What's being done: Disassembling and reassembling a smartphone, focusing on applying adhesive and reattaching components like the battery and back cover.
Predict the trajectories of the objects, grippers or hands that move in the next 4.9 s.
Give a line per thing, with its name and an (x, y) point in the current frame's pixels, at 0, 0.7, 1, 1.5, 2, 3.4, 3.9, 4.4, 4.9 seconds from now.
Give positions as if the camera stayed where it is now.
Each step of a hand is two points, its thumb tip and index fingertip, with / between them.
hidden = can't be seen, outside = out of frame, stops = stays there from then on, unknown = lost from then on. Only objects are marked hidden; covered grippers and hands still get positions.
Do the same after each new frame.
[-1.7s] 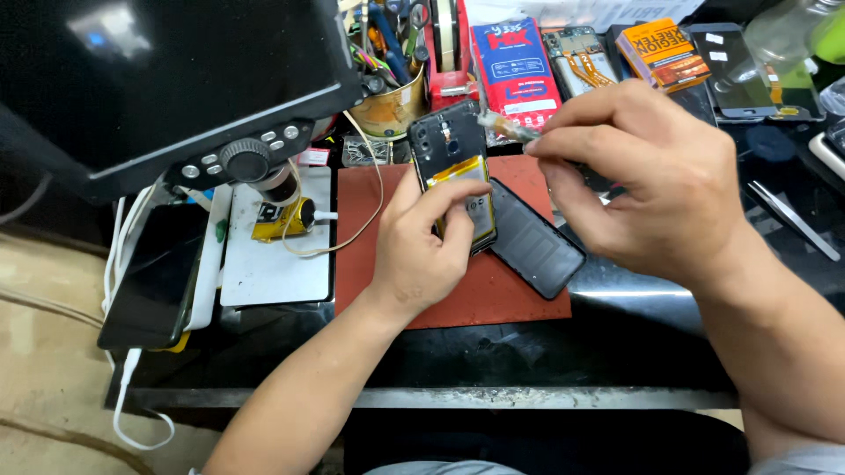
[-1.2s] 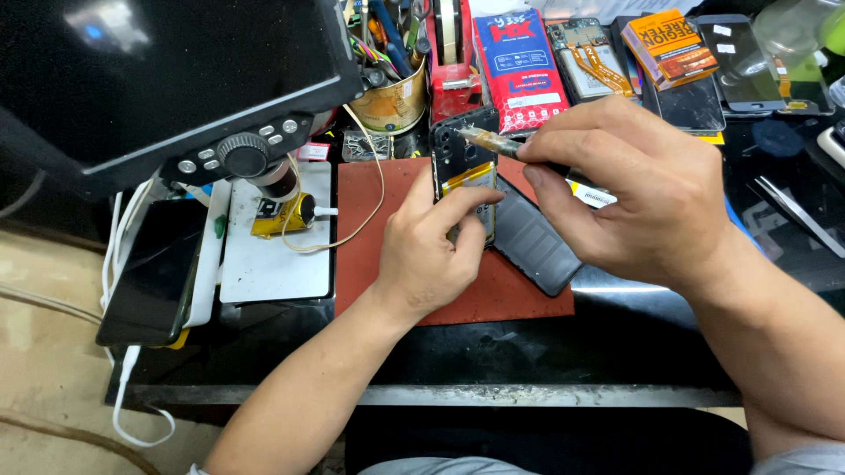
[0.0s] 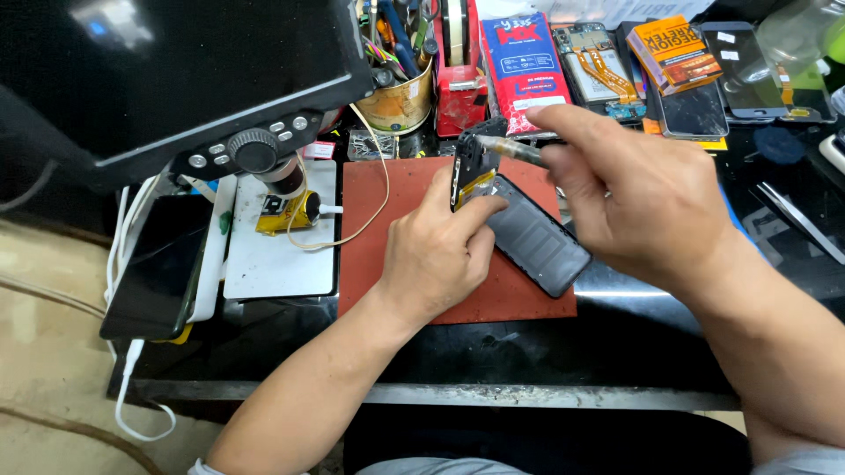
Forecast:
opened smartphone with yellow-edged battery: (475, 182) (475, 180) (477, 182) (475, 178) (455, 170) (459, 175) (455, 175) (450, 167) (471, 173)
craft knife with taped neck: (531, 154) (529, 152) (531, 152) (524, 150) (519, 175) (516, 180) (515, 180) (541, 141) (510, 166)
left hand: (477, 224)/(500, 203) (478, 224)/(501, 204) (479, 226)/(503, 203) (475, 218)/(502, 192) (459, 175)/(466, 152) (453, 167)/(465, 166) (451, 167)/(463, 164) (451, 197)/(484, 189) (470, 211)/(500, 200)
right hand: (554, 148)/(539, 111) (560, 154)/(533, 113) (560, 150)/(533, 110) (539, 158)/(526, 127) (522, 178)/(505, 163) (518, 182)/(502, 164) (521, 184)/(508, 168) (564, 146)/(543, 135) (524, 170)/(514, 166)

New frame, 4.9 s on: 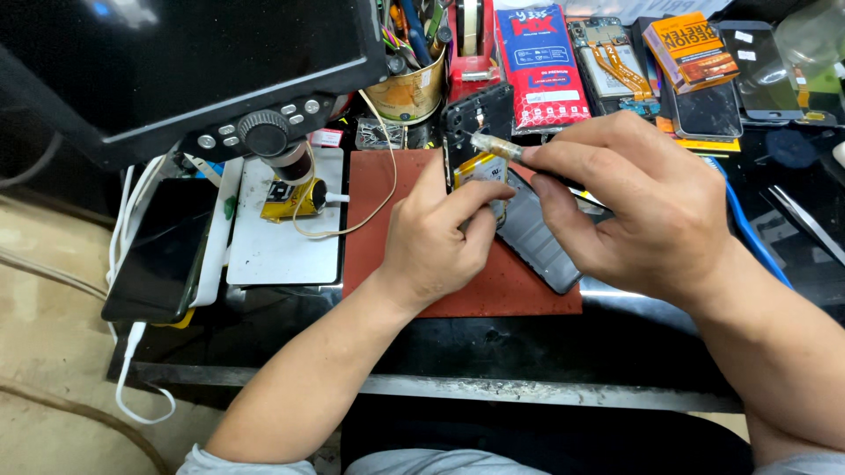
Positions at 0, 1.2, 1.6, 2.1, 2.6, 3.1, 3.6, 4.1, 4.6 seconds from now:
opened smartphone with yellow-edged battery: (481, 164) (486, 159) (483, 161) (486, 158) (483, 162) (480, 156) (462, 159) (455, 156) (451, 150)
craft knife with taped neck: (523, 156) (531, 168) (531, 164) (540, 173) (532, 168) (528, 164) (538, 159) (522, 180) (524, 176)
left hand: (478, 202)/(510, 192) (489, 209)/(510, 192) (488, 207)/(510, 195) (489, 208)/(513, 192) (487, 211)/(511, 195) (480, 211)/(505, 183) (469, 176)/(483, 156) (463, 167)/(478, 154) (452, 154)/(461, 152)
right hand: (538, 160)/(527, 155) (562, 169)/(539, 130) (553, 165)/(540, 134) (526, 182)/(528, 128) (561, 160)/(538, 130) (537, 171)/(525, 136) (544, 161)/(539, 141) (526, 183)/(512, 165) (524, 178)/(512, 165)

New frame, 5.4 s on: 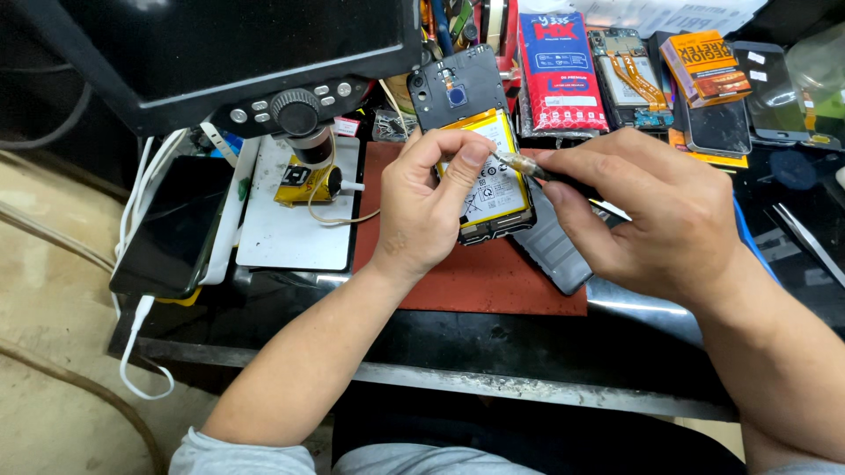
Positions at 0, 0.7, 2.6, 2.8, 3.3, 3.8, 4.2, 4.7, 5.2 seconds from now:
opened smartphone with yellow-edged battery: (475, 145) (499, 152) (516, 161) (503, 156) (475, 143) (476, 146) (472, 142) stops
craft knife with taped neck: (548, 174) (612, 115) (631, 125) (608, 141) (575, 138) (534, 156) (546, 150) stops
left hand: (479, 149)/(489, 149) (492, 180)/(530, 169) (508, 212)/(538, 191) (499, 214)/(528, 184) (482, 150)/(498, 137) (482, 153)/(485, 153) (478, 146)/(485, 142) stops
right hand: (548, 174)/(532, 156) (629, 117)/(620, 118) (651, 110)/(637, 98) (591, 145)/(584, 105) (575, 144)/(571, 124) (538, 166)/(534, 142) (559, 153)/(549, 140) (556, 157)/(548, 148) (561, 155)/(553, 146)

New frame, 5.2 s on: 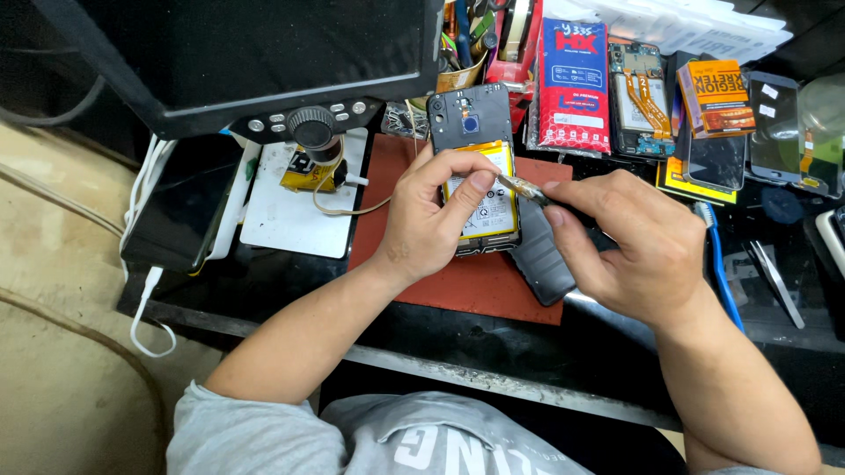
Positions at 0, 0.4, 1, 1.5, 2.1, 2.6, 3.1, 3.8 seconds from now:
opened smartphone with yellow-edged battery: (475, 168) (477, 169) (456, 127) (461, 127) (463, 127) (473, 125) (477, 128) (466, 138)
craft knife with taped neck: (547, 201) (548, 203) (555, 190) (544, 196) (521, 196) (529, 195) (523, 190) (567, 196)
left hand: (486, 176)/(494, 173) (487, 177)/(495, 177) (455, 166)/(445, 92) (454, 174)/(450, 96) (452, 185)/(461, 101) (453, 192)/(474, 105) (460, 195)/(476, 105) (452, 193)/(453, 99)
right hand: (557, 203)/(551, 192) (557, 201)/(548, 192) (564, 191)/(541, 181) (553, 202)/(543, 193) (530, 209)/(520, 193) (521, 217)/(516, 173) (532, 194)/(521, 172) (568, 199)/(554, 182)

